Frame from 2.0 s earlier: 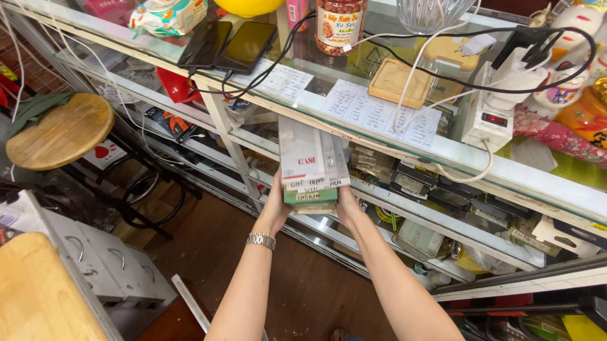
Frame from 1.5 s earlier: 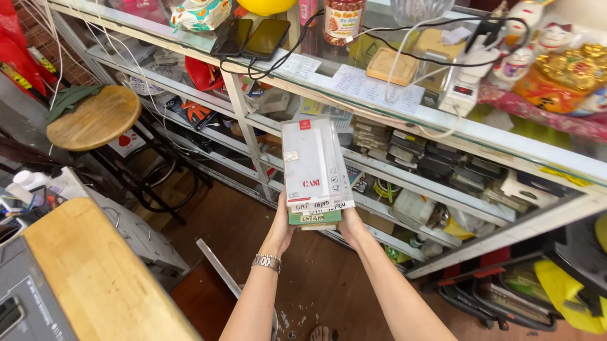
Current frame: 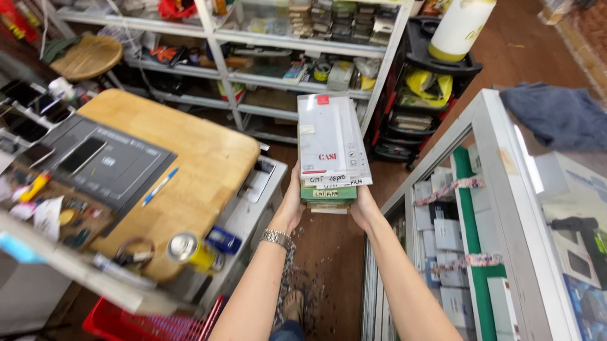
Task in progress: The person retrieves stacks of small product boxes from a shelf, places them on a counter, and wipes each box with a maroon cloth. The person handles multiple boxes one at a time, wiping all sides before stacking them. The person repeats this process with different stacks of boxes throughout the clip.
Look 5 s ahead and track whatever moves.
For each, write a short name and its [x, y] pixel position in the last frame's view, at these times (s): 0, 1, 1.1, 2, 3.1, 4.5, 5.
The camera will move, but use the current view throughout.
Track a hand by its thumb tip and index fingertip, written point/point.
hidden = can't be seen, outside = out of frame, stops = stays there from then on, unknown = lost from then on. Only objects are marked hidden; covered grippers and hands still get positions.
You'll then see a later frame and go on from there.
stack of phone case boxes: [330, 170] outside outside outside outside outside outside
white box labelled CASE: [332, 139] [259, 308] outside outside outside outside outside
left hand: [295, 164]/[307, 163] outside/[224, 331] outside outside outside outside outside
right hand: [356, 169]/[340, 171] outside/[285, 325] outside outside outside outside outside

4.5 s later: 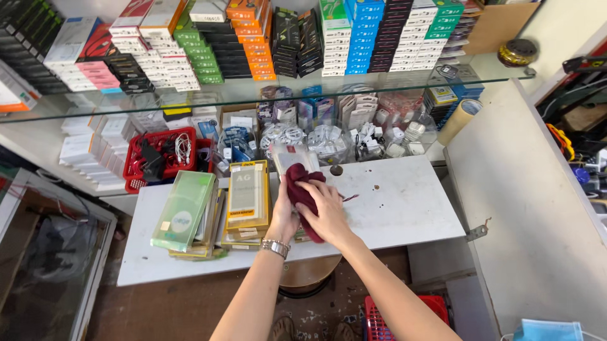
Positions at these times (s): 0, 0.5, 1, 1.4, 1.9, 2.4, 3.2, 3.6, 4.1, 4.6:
white box labelled CASE: [296, 172] [331, 180] [348, 197] [358, 203] [391, 221] [388, 196] [370, 190] [383, 191] [382, 205] [358, 219]
maroon cloth: [305, 194] [373, 177] [388, 167] [403, 173] [409, 172] [408, 183] [395, 185] [408, 205] [398, 220] [359, 194]
left hand: [281, 178]/[303, 176] [323, 196]/[324, 179] [334, 206]/[336, 184] [344, 211]/[349, 194] [370, 225]/[373, 198] [362, 198]/[353, 172] [357, 184]/[353, 177] [363, 183]/[359, 185] [339, 183]/[323, 170] [287, 194]/[277, 193]
right hand: [300, 206]/[301, 183] [361, 160]/[376, 146] [381, 150]/[395, 139] [403, 152]/[415, 143] [416, 155]/[423, 150] [414, 166]/[412, 164] [394, 188]/[405, 170] [412, 189]/[395, 192] [389, 213]/[393, 200] [355, 187]/[364, 178]

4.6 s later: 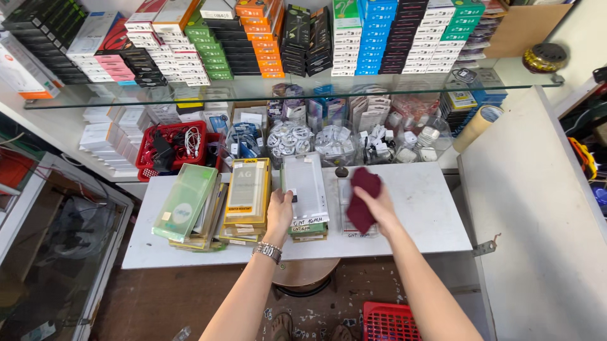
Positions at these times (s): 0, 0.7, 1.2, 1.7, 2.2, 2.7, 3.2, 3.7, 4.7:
white clear case box with handwritten label: [305, 189] [317, 163] [335, 189] [349, 222] [340, 230] [356, 183] [360, 172] [366, 195] [361, 214]
maroon cloth: [363, 199] [332, 184] [337, 187] [348, 173] [373, 192] [379, 181] [393, 200] [391, 208] [326, 188]
left hand: [290, 193]/[281, 191] [321, 171]/[335, 166] [338, 202]/[341, 183] [342, 213]/[338, 186] [339, 215]/[347, 203] [345, 185]/[337, 178] [350, 170]/[349, 170] [338, 179]/[323, 166] [302, 179]/[310, 180]
right hand: [359, 191]/[371, 183] [325, 191]/[344, 169] [334, 184]/[343, 165] [345, 174]/[357, 154] [368, 185]/[363, 177] [384, 172]/[361, 167] [417, 189]/[394, 184] [380, 207]/[392, 195] [315, 193]/[328, 173]

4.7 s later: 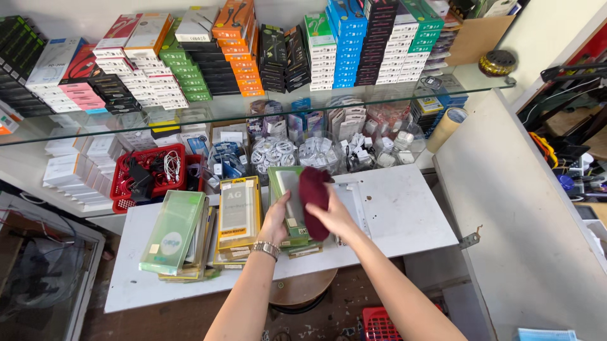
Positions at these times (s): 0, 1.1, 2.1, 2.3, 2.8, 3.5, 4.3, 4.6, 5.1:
green clear case box: [291, 204] [353, 233] [348, 206] [355, 204] [334, 183] [354, 194] [352, 209] stops
green clear case box: hidden [291, 209] [291, 209] [291, 209] [291, 209] [291, 209] [296, 205] [312, 199] [330, 201]
maroon cloth: [315, 201] [346, 187] [370, 192] [383, 186] [362, 222] [391, 208] [363, 214] [336, 212] [367, 207]
left hand: [287, 194]/[295, 193] [347, 222]/[343, 196] [337, 192]/[333, 184] [347, 194]/[345, 187] [323, 173]/[317, 179] [342, 184]/[328, 181] [311, 221]/[268, 194] [323, 192]/[287, 189] [323, 189]/[323, 183]
right hand: [305, 207]/[315, 186] [346, 184]/[361, 166] [379, 182]/[367, 181] [382, 178]/[360, 177] [351, 219]/[352, 199] [392, 199]/[397, 186] [363, 202]/[372, 188] [329, 209]/[335, 185] [359, 211]/[373, 185]

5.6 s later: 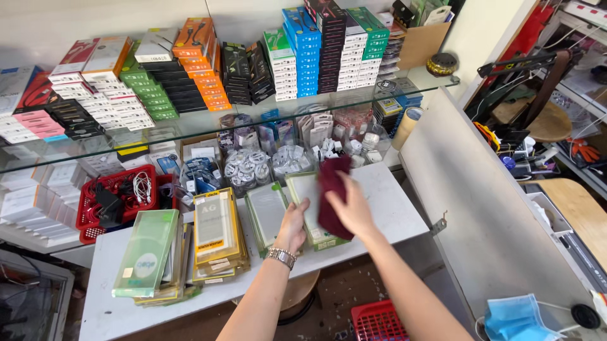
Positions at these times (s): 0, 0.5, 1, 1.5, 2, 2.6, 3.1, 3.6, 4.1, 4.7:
green clear case box: [313, 210] [336, 227] [342, 208] [349, 202] [337, 196] [329, 206] [321, 207] stops
maroon cloth: [334, 196] [325, 183] [365, 204] [375, 219] [392, 222] [384, 213] [368, 201] [343, 207] [358, 231] [341, 220]
left hand: [308, 198]/[308, 193] [329, 211]/[331, 206] [333, 195]/[330, 198] [335, 190]/[323, 193] [323, 184]/[310, 186] [319, 200]/[303, 195] [347, 187]/[347, 184] [335, 188]/[336, 184] [332, 196]/[344, 202] [281, 204]/[269, 202]
right hand: [329, 194]/[337, 171] [323, 188]/[331, 170] [356, 187]/[335, 187] [362, 202]/[347, 198] [400, 209]/[383, 203] [393, 198]/[379, 202] [384, 183]/[363, 186] [357, 201]/[355, 198] [412, 190]/[391, 196] [360, 196]/[348, 196]

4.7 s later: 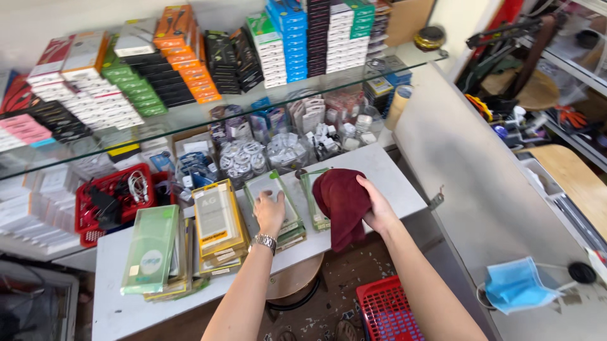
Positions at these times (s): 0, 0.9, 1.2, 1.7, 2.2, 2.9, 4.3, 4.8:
green clear case box: [272, 203] [271, 184] [287, 182] [291, 187] [310, 197] [313, 188] [325, 188] [325, 188]
green clear case box: hidden [261, 202] [261, 202] [261, 202] [261, 202] [261, 202] [271, 202] [284, 186]
maroon cloth: [342, 204] [294, 191] [324, 177] [337, 187] [309, 177] [336, 191] [350, 182] [310, 207]
left hand: [281, 193]/[268, 192] [271, 181]/[283, 179] [280, 179]/[291, 177] [288, 186]/[291, 182] [302, 195]/[298, 182] [303, 176]/[285, 179] [289, 193]/[261, 181] [296, 207]/[259, 179]
right hand: [361, 178]/[348, 179] [285, 195]/[293, 176] [319, 175]/[329, 165] [332, 181]/[341, 171] [307, 186]/[311, 164] [330, 178]/[309, 179] [362, 162]/[348, 163] [302, 189]/[305, 178]

